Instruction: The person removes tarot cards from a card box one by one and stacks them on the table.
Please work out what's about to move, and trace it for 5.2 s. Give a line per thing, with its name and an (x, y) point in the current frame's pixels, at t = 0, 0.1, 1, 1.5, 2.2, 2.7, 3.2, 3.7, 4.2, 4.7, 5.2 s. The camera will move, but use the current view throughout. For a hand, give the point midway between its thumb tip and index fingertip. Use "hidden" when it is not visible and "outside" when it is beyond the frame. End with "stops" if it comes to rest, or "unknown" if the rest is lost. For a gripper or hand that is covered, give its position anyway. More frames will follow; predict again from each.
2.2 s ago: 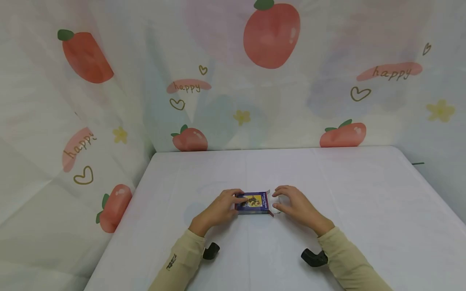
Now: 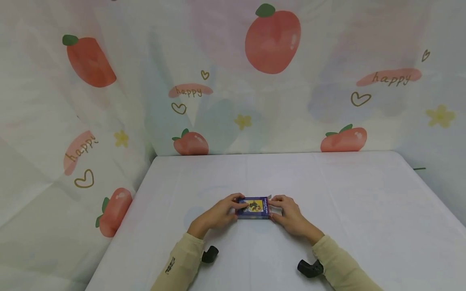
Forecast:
right hand: (278, 207) (278, 207) (276, 206) (276, 207) (279, 206) (279, 207) (280, 207) (281, 207) (283, 208) (286, 206) (288, 205)

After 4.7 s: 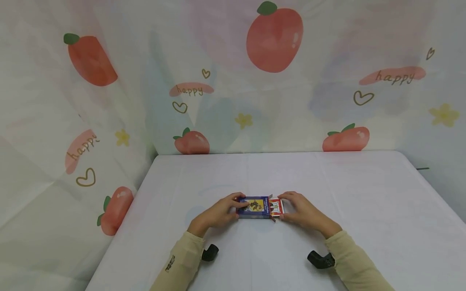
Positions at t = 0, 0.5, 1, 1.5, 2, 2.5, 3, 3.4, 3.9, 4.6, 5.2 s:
red Emperor tarot card: (276, 207) (277, 206) (278, 207) (280, 207) (282, 206) (285, 204) (287, 205) (291, 202) (306, 199) (309, 194) (304, 188)
right hand: (287, 206) (290, 205) (291, 205) (294, 205) (298, 203) (302, 201) (304, 199) (308, 189) (315, 181) stops

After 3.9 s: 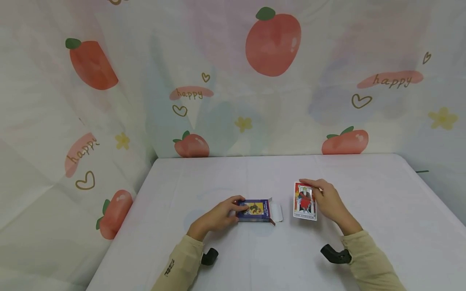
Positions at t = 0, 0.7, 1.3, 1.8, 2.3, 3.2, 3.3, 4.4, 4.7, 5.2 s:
red Emperor tarot card: (305, 201) (309, 196) (304, 190) (300, 196) (297, 198) stops
right hand: (314, 183) (318, 179) (315, 181) (311, 189) (308, 195) (304, 196) (304, 196) (305, 197) (302, 193) (296, 193)

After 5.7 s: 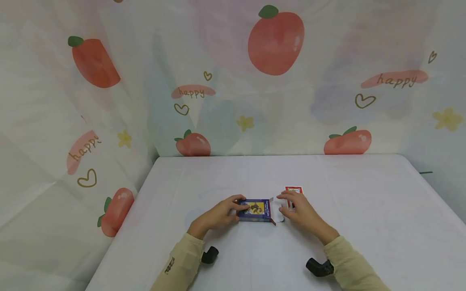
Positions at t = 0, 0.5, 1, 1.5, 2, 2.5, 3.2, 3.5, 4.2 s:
right hand: (286, 203) (280, 211) (278, 209) (278, 210) (277, 210) (277, 211) (279, 211) (279, 211) (283, 212)

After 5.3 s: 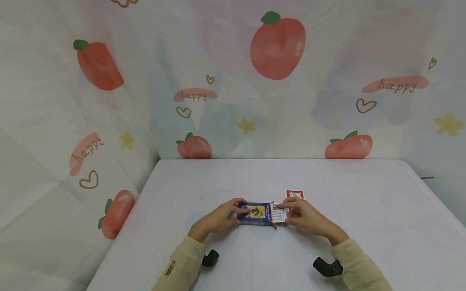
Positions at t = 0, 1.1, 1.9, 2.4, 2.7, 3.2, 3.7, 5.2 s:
white and yellow text card: (280, 213) (282, 211) (288, 205) (293, 198) (294, 196) (297, 191) (300, 191) (305, 192)
right hand: (289, 214) (293, 209) (305, 195) (308, 191) (307, 190) (310, 185) (313, 184) (316, 185)

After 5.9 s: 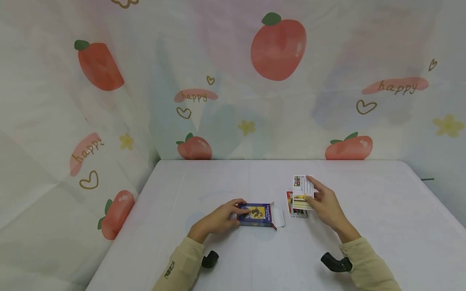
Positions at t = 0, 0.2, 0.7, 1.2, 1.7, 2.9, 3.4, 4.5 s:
white and yellow text card: (304, 192) (302, 194) (300, 200) (299, 203) stops
right hand: (313, 186) (312, 189) (309, 195) (309, 199) stops

